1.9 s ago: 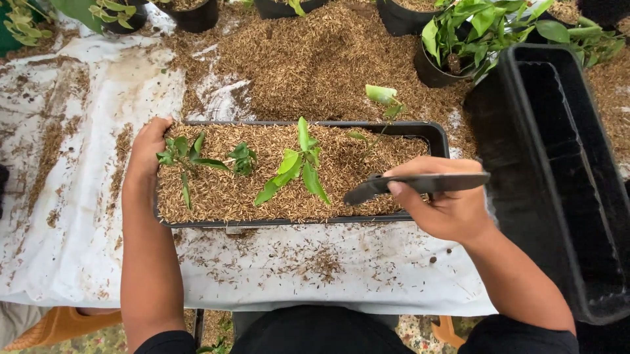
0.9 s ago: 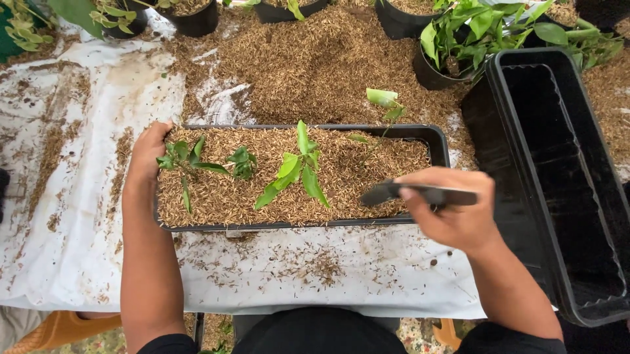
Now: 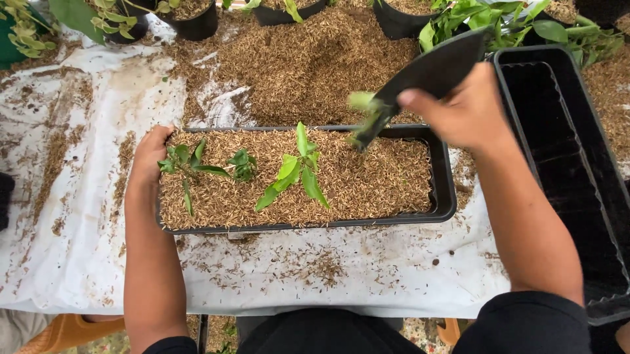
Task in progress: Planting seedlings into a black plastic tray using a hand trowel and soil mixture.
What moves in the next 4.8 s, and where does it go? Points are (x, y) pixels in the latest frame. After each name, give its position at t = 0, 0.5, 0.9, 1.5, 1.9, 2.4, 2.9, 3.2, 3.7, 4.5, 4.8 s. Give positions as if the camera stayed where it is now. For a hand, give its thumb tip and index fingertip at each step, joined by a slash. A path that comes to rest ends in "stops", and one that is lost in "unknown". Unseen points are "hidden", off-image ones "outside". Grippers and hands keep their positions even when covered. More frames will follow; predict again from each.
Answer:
black hand trowel: (418, 81) (377, 97) (390, 73) (444, 94) (433, 141) (403, 189) (375, 187) (365, 178) (389, 181) (397, 207) (412, 202)
right hand: (399, 95)/(403, 96) (369, 112)/(367, 118) (377, 89)/(373, 83) (430, 100)/(432, 108) (418, 142)/(416, 146) (394, 183)/(383, 183) (378, 179)/(359, 177) (370, 172)/(352, 166) (385, 175)/(373, 173) (392, 202)/(377, 204) (404, 197)/(390, 197)

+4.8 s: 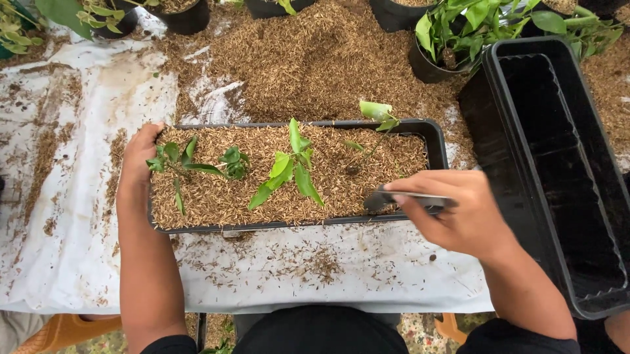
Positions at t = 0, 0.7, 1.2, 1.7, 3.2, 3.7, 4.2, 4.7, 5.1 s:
black hand trowel: (408, 198) (494, 114) (384, 85) (397, 85) (469, 150) (423, 162) (407, 173) (416, 189) (406, 185)
right hand: (399, 192)/(385, 192) (472, 121)/(481, 120) (367, 95)/(369, 94) (381, 101)/(379, 102) (442, 143)/(437, 149) (413, 155)/(404, 160) (394, 168)/(384, 170) (400, 185)/(390, 189) (393, 178)/(386, 180)

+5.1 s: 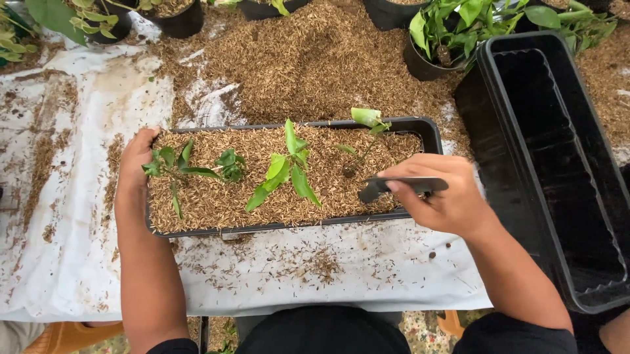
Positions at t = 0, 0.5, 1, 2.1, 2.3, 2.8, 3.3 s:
black hand trowel: (402, 185) (380, 175) (388, 190) (416, 112) (409, 109) (396, 84) (361, 49)
right hand: (389, 178)/(382, 179) (370, 172)/(362, 173) (376, 186)/(367, 188) (408, 112)/(407, 118) (399, 115)/(397, 116) (369, 110)/(366, 112) (380, 66)/(372, 37)

